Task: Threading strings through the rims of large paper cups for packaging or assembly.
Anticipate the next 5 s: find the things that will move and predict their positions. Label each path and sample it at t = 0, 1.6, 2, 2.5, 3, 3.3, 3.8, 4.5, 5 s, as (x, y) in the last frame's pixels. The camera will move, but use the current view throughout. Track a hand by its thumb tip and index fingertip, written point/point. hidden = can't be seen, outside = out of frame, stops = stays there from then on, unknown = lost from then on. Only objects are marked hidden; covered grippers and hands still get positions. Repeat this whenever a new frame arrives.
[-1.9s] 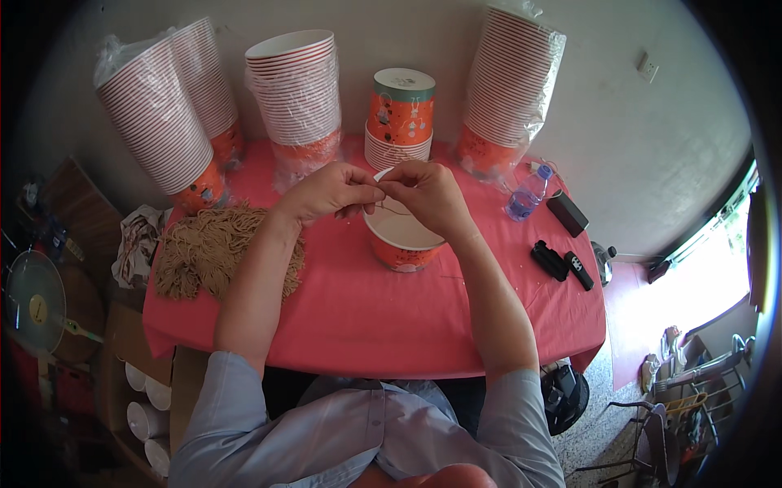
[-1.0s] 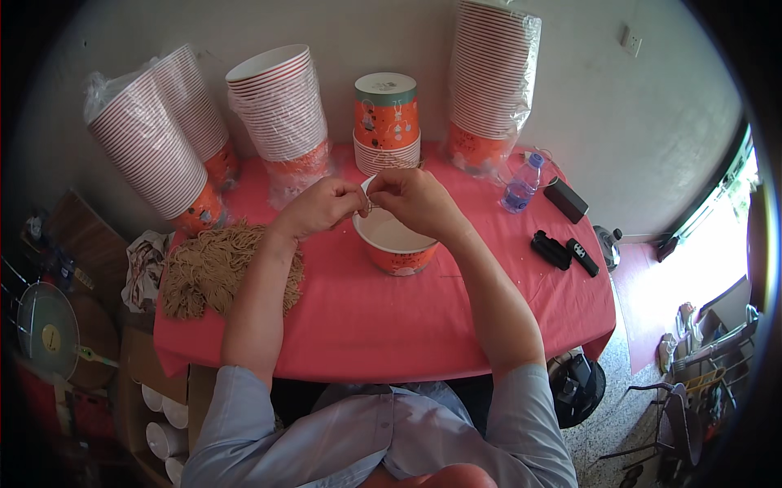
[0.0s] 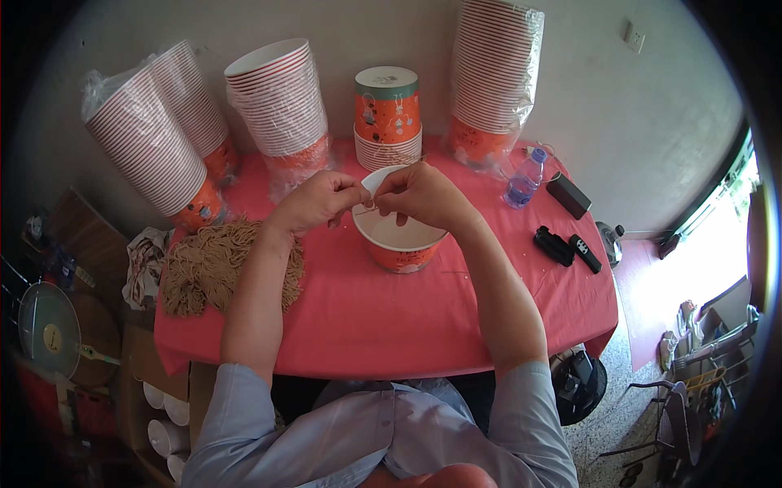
orange paper bucket cup: (402, 232) (402, 232) (402, 232) (402, 232) (402, 232) (402, 232) (402, 232) (389, 205) (402, 215)
piece of twine string: (370, 205) (378, 213) (378, 213) (379, 211) (370, 196) (376, 190) (386, 172) (408, 145) (388, 168)
left hand: (366, 193)/(371, 204) (376, 210)/(374, 209) (375, 207)/(377, 208) (377, 196)/(378, 199) (362, 179)/(362, 186) (342, 175)/(343, 174) (374, 187)/(374, 179) (351, 172)/(353, 170) (369, 187)/(376, 193)
right hand: (380, 201)/(377, 204) (389, 217)/(387, 215) (388, 223)/(384, 218) (390, 224)/(387, 223) (393, 218)/(391, 218) (400, 193)/(388, 189) (401, 167)/(390, 162) (454, 130)/(453, 128) (412, 156)/(406, 149)

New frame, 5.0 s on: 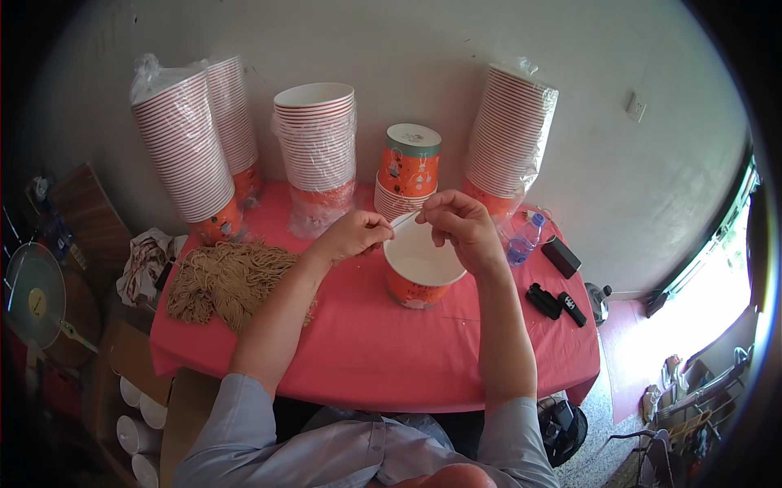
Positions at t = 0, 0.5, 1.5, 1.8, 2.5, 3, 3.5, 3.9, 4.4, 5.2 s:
orange paper bucket cup: (424, 260) (410, 252) (400, 219) (398, 220) (394, 220) (394, 221) (382, 217) (373, 257) (430, 123) (406, 158)
piece of twine string: (408, 218) (400, 230) (383, 241) (391, 236) (390, 244) (398, 236) (384, 232) (384, 228) hidden hidden
left hand: (387, 233)/(392, 239) (376, 222)/(384, 226) (371, 224)/(373, 215) (375, 229)/(375, 221) (378, 241)/(378, 235) (361, 236)/(366, 231) (370, 209)/(366, 198) (369, 201)/(365, 204) (342, 239)/(340, 233) (338, 246)/(338, 239)
right hand: (432, 211)/(428, 205) (429, 238)/(416, 227) (403, 262)/(391, 257) (401, 262)/(390, 262) (408, 255)/(397, 253) (432, 250)/(423, 239) (416, 255)/(414, 232) (394, 294)/(410, 255) (480, 121)/(473, 132) (441, 134)/(437, 160)

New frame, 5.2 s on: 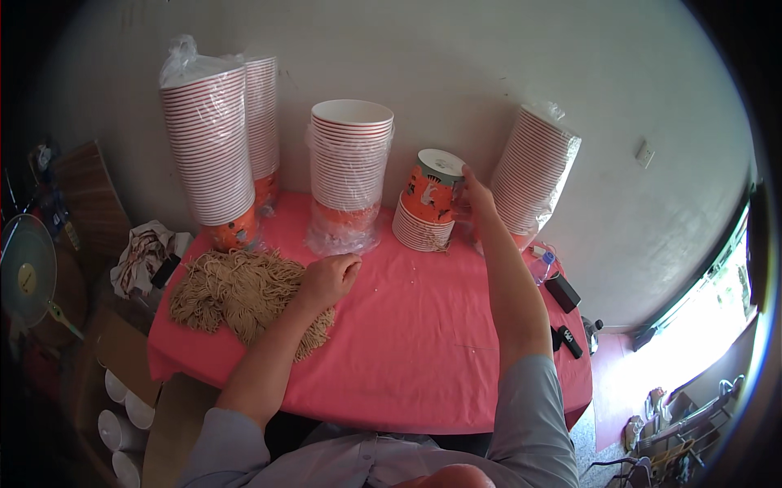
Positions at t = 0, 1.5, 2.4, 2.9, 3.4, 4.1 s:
orange paper bucket cup: hidden hidden (417, 244) (431, 293) (447, 295) (501, 265)
orange paper bucket cup: (352, 115) (351, 116) (422, 188) (443, 250) (467, 252) (446, 239)
left hand: (358, 267)/(358, 260) (343, 168)/(340, 142) (388, 244)/(393, 216) (405, 284)/(419, 264) (416, 292)/(430, 277) (404, 281)/(408, 251)
right hand: (466, 166)/(457, 191) (344, 143)/(355, 135) (423, 207)/(437, 209) (438, 266)/(444, 264) (448, 271)/(455, 268) (426, 258)/(434, 258)

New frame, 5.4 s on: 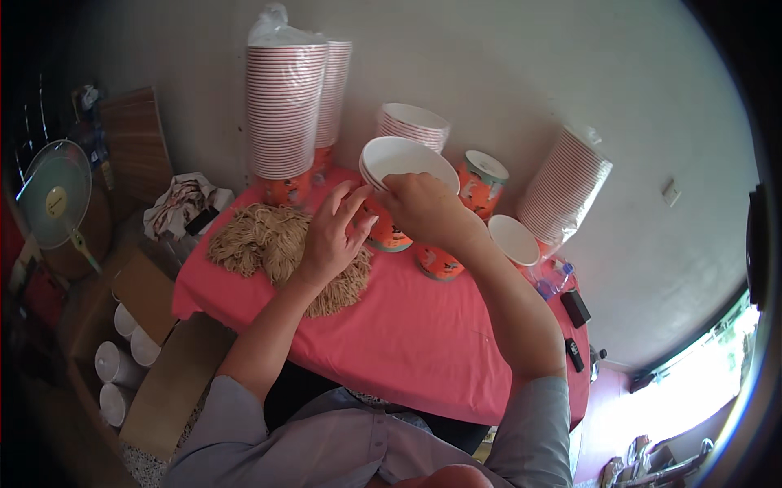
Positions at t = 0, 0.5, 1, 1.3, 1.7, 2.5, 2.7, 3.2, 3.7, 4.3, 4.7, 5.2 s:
orange paper bucket cup: (391, 224) (351, 223) (376, 220) (384, 224) (343, 200) (342, 194) stops
orange paper bucket cup: hidden hidden (368, 127) (413, 126) (429, 185) (406, 270) (397, 263) (380, 235) (394, 220) stops
orange paper bucket cup: (406, 181) (346, 177) (388, 106) (440, 109) (459, 165) (413, 260) (405, 254) (479, 189) (474, 298) (481, 300) stops
piece of twine string: hidden hidden hidden hidden hidden hidden hidden hidden hidden hidden (355, 259) (421, 320)
left hand: (375, 217)/(370, 186) (328, 218)/(325, 194) (364, 231)/(364, 191) (395, 230)/(398, 203) (343, 201)/(340, 187) (364, 284)/(368, 272) (362, 277)/(365, 263) (373, 252)/(368, 245) (362, 229)/(365, 219) (331, 269)/(337, 262) (357, 260)/(357, 257) (418, 318)/(424, 313)
right hand: (384, 193)/(394, 200) (333, 179)/(347, 188) (371, 111)/(386, 129) (428, 113)/(436, 130) (440, 178)/(449, 186) (376, 290)/(384, 286) (370, 280)/(380, 275) (430, 230)/(448, 221) (457, 327)/(461, 320) (366, 316)/(367, 311) (384, 308)/(387, 287) (411, 325)/(406, 317)

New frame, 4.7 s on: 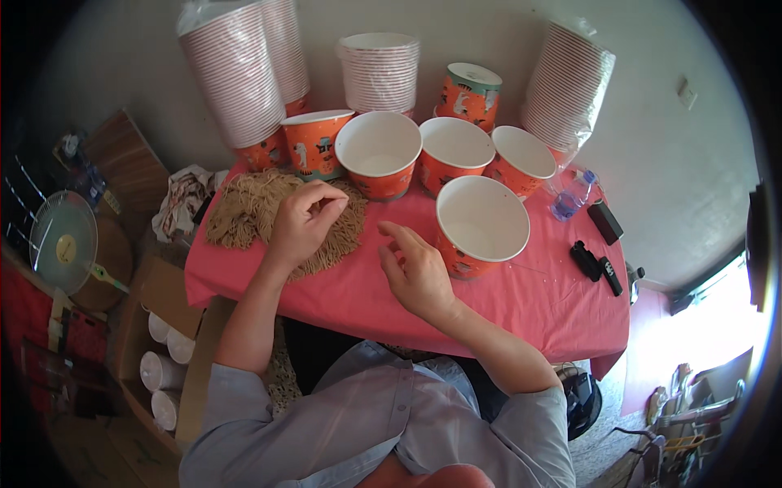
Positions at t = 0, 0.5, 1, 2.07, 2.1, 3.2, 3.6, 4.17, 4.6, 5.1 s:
orange paper bucket cup: (480, 226) (480, 226) (480, 226) (480, 226) (480, 226) (480, 226) (457, 217) (454, 216) (448, 218) (445, 223)
piece of twine string: (342, 205) (415, 259) (464, 275) (526, 283) (532, 286) (524, 296) stops
left hand: (344, 205)/(344, 202) (409, 257)/(415, 250) (438, 267)/(443, 261) (463, 244)/(463, 247) (461, 247)/(462, 250) (435, 277)/(436, 267) (444, 257)/(451, 241) (451, 256)/(457, 239) (452, 261)/(460, 241) (460, 248)/(467, 236)
right hand: (384, 251)/(383, 227) (404, 266)/(400, 258) (496, 272)/(495, 270) (470, 259)/(482, 231) (465, 261)/(477, 233) (459, 285)/(462, 279) (468, 265)/(470, 261) (467, 259)/(471, 255) stops

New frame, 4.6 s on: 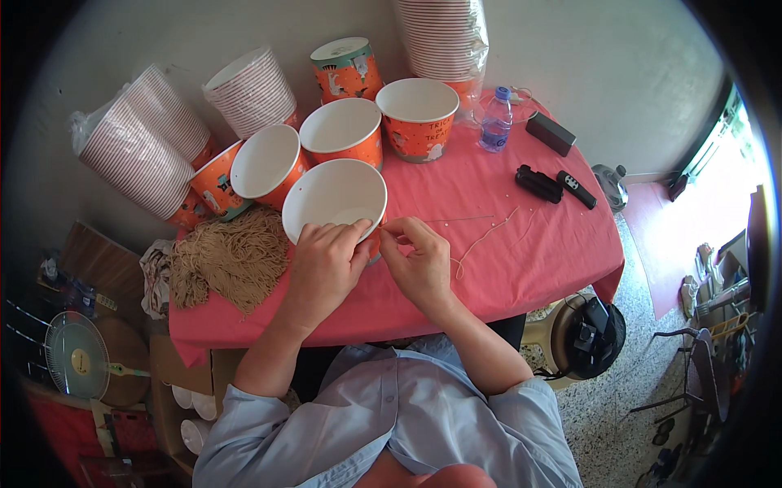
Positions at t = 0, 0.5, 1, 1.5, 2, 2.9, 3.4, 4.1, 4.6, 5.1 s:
piece of twine string: (467, 253) (468, 250) (471, 244) (381, 205) (394, 169) (421, 203) (408, 221) (418, 186) (405, 215) (404, 213)
left hand: (369, 246)/(368, 223) (365, 232)/(372, 216) (366, 219)/(367, 216) (367, 180)/(370, 169) (389, 194)/(395, 193) (397, 198)/(398, 208) (386, 184)/(389, 197) (392, 196)/(390, 204) (394, 189)/(394, 199) (387, 186)/(390, 203)
right hand: (385, 235)/(387, 228) (385, 234)/(388, 229) (389, 231)/(390, 223) (378, 201)/(381, 196) (393, 166)/(381, 181) (392, 161)/(383, 162) (409, 192)/(414, 183) (450, 171)/(454, 166) (405, 185)/(402, 180) (405, 182)/(402, 175)

